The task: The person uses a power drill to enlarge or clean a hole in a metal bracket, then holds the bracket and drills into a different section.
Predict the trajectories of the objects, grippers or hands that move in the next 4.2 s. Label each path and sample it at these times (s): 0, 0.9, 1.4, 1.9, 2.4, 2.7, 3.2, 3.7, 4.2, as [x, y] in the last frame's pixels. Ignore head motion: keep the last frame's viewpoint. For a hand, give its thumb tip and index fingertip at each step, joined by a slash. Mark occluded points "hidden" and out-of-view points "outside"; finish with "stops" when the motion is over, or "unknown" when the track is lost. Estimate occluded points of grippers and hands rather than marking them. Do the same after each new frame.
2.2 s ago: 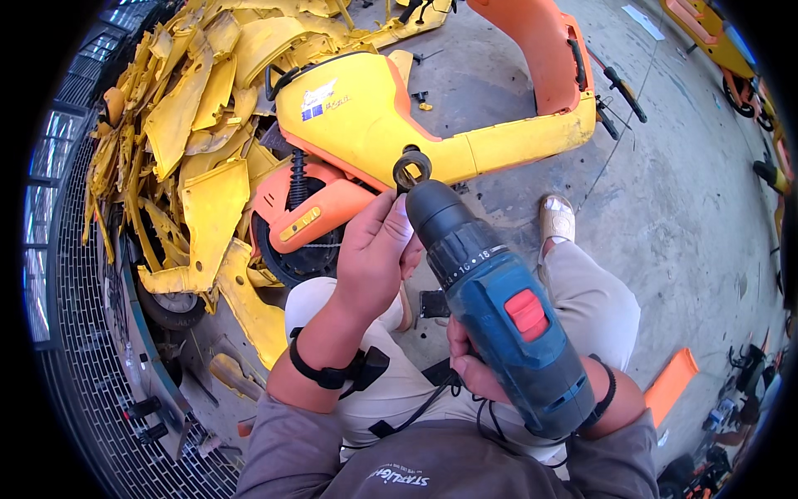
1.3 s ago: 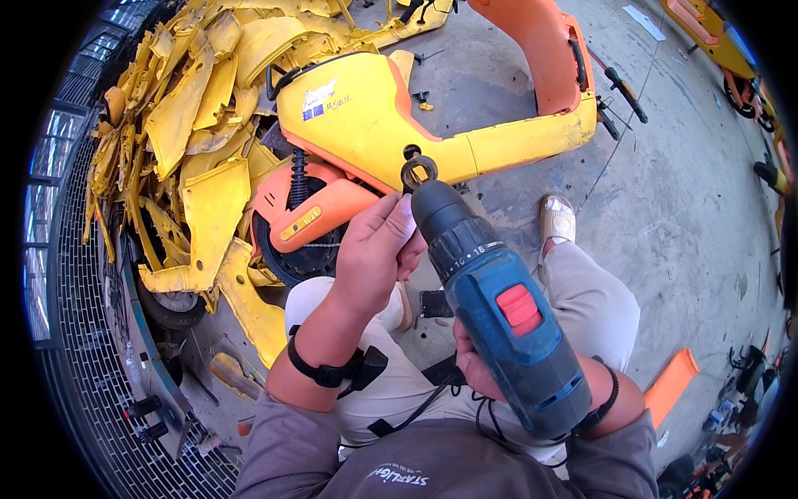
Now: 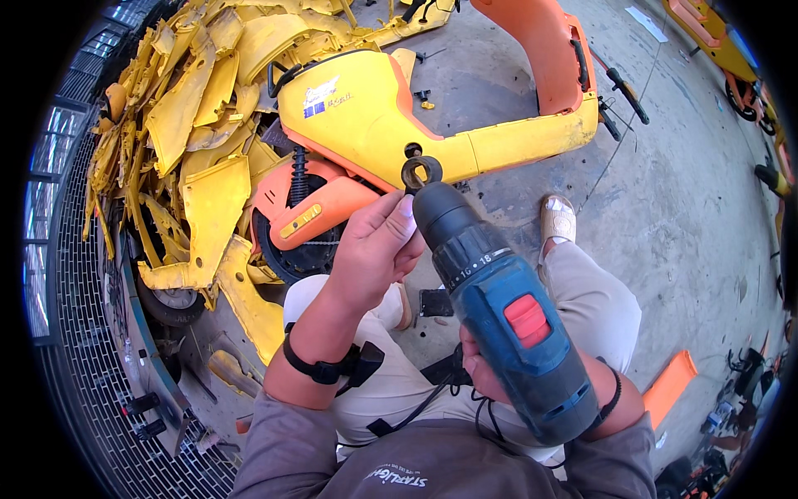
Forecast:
blue cordless power drill: [505, 314] [499, 315] [504, 318] [501, 321] [485, 324] [476, 326] stops
left hand: [406, 198]/[424, 217] [404, 208]/[438, 203] [402, 210]/[429, 200] [401, 214]/[424, 201] [401, 207]/[426, 204] [406, 215]/[429, 201] [408, 213]/[429, 198] stops
right hand: [464, 365]/[457, 330] [464, 365]/[458, 333] [467, 370]/[460, 341] [465, 369]/[458, 341] [464, 393]/[453, 327] [457, 389]/[456, 315] [446, 381]/[456, 311] [451, 384]/[458, 319] [451, 380]/[456, 313]

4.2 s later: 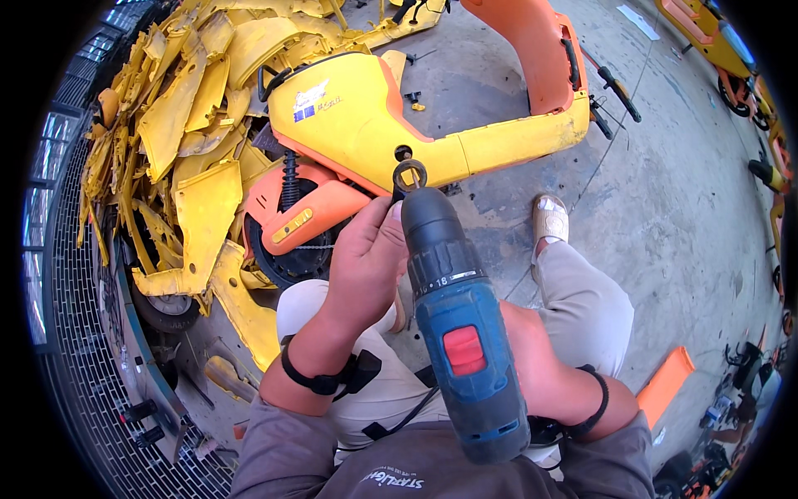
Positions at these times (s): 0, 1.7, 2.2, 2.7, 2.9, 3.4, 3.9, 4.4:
blue cordless power drill: [461, 327] [487, 338] [494, 343] [483, 349] [491, 343] [488, 346] [495, 339] [496, 334]
black metal crank arm bracket: [399, 196] [372, 202] [369, 203] [368, 203] [368, 201] [368, 200] [375, 201] [376, 204]
left hand: [401, 216]/[421, 204] [379, 206]/[386, 199] [377, 207]/[386, 194] [373, 207]/[384, 193] [379, 204]/[385, 192] [380, 204]/[383, 191] [388, 206]/[390, 192] [387, 209]/[389, 198]
right hand: [443, 384]/[447, 316] [466, 415]/[450, 352] [467, 419]/[450, 363] [460, 418]/[446, 353] [466, 421]/[450, 354] [465, 409]/[447, 353] [465, 402]/[448, 353] [462, 391]/[447, 353]

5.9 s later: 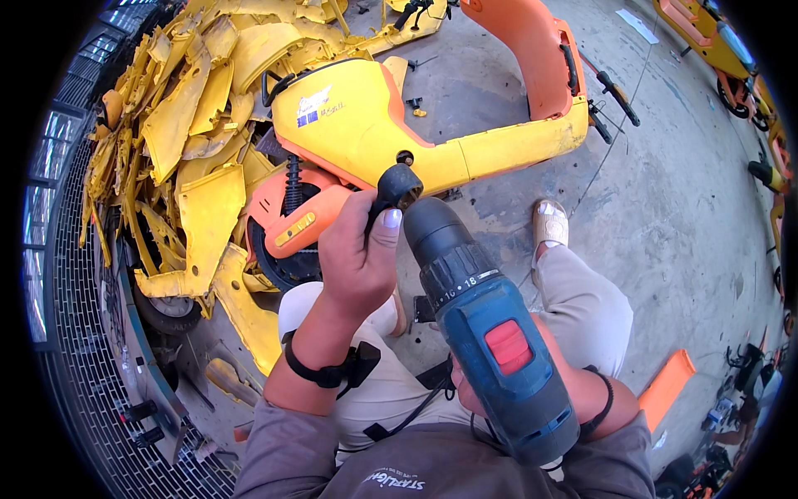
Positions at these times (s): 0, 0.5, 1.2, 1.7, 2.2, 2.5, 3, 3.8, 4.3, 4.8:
blue cordless power drill: [491, 331] [491, 332] [500, 322] [533, 305] [523, 308] [527, 307] [535, 297] [525, 306] [543, 284] [525, 288]
black metal crank arm bracket: [379, 208] [378, 207] [376, 204] [380, 208] [380, 206] [385, 208] [387, 209] [388, 201] [372, 198] [324, 182]
right hand: [471, 379]/[452, 348] [461, 401]/[450, 351] [461, 380]/[457, 348] [477, 367]/[475, 339] [469, 362]/[471, 337] [473, 363]/[473, 339] [476, 362]/[476, 333] [478, 358]/[476, 335] [489, 344]/[491, 317] [478, 351]/[476, 330]

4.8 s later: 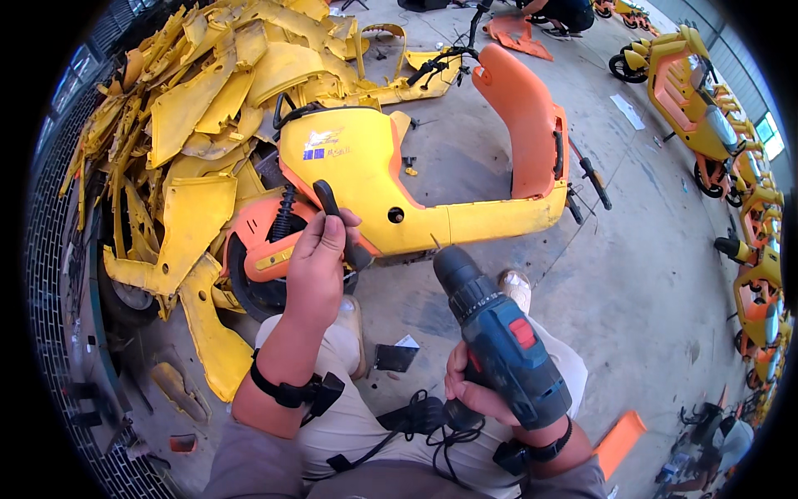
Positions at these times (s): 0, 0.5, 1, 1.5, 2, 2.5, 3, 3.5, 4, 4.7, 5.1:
blue cordless power drill: [501, 342] [493, 316] [490, 327] [456, 392] [438, 399] [437, 400] [445, 398] [438, 400] [427, 404] stops
black metal crank arm bracket: [340, 226] [355, 235] [337, 208] [284, 224] [273, 230] [268, 229] [263, 228] [268, 232] [274, 231] [287, 230] [292, 232]
left hand: [328, 216]/[353, 219] [349, 213]/[368, 209] [318, 170]/[352, 183] [244, 215]/[302, 217] [234, 221]/[294, 222] unknown
right hand: [457, 391]/[458, 373] [453, 351]/[458, 326] [452, 366]/[459, 344] [430, 431]/[421, 404] [421, 436]/[409, 399] [420, 434]/[409, 398] [419, 429]/[408, 399] [416, 433]/[403, 393] stops

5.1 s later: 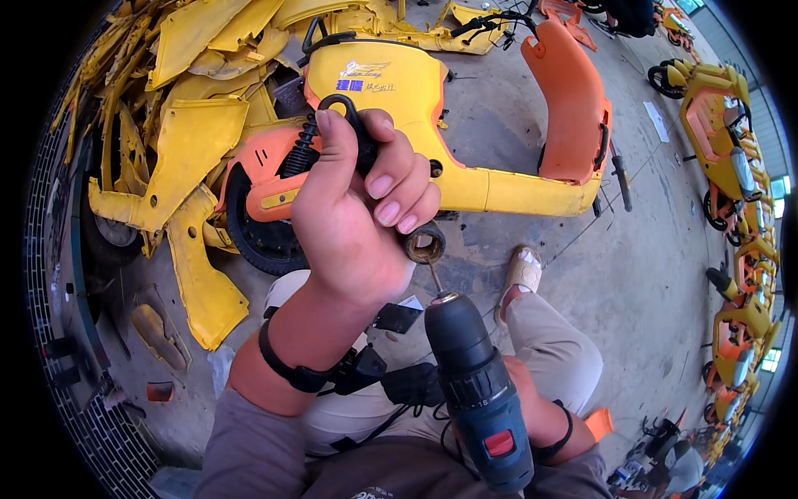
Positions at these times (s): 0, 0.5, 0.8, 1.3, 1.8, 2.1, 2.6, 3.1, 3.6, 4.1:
black metal crank arm bracket: [373, 172] [365, 185] [363, 190] [357, 195] [359, 198] [361, 199] [364, 199] [353, 203] [351, 230] [350, 235]
left hand: [328, 112]/[384, 127] [278, 150]/[383, 165] [273, 169]/[386, 174] [246, 197]/[385, 177] [264, 194]/[394, 195] [261, 196]/[396, 198] [266, 195]/[399, 196] [249, 212]/[380, 197] [271, 267]/[400, 229] [257, 279]/[386, 233]
right hand: [456, 427]/[450, 386] [460, 431]/[452, 384] [460, 431]/[450, 385] [454, 433]/[449, 387] [453, 430]/[449, 388] [453, 430]/[450, 390] [452, 429]/[450, 391] [455, 435]/[448, 392] [461, 441]/[446, 396] [457, 446]/[445, 395]

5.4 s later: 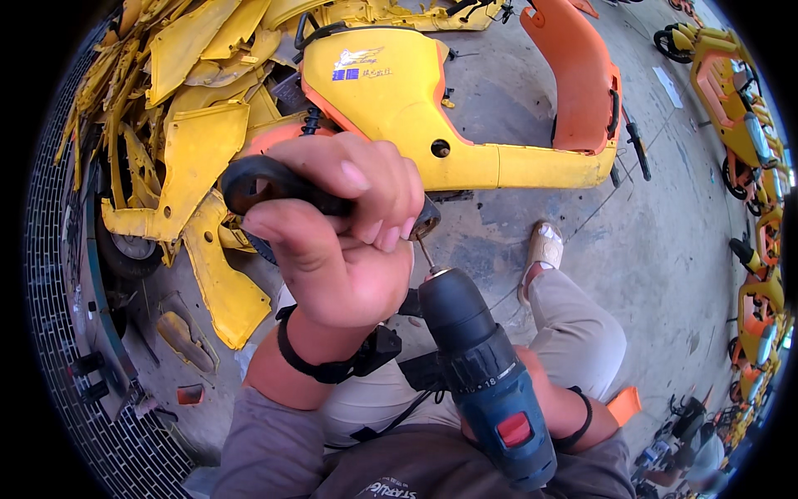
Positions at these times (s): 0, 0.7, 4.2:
blue cordless power drill: [489, 384] [585, 277] [525, 255]
black metal crank arm bracket: [329, 201] [403, 140] hidden
left hand: [221, 235]/[352, 182] [352, 97]/[388, 105] unknown
right hand: [470, 431]/[452, 378] [570, 252]/[556, 248] [528, 239]/[516, 235]

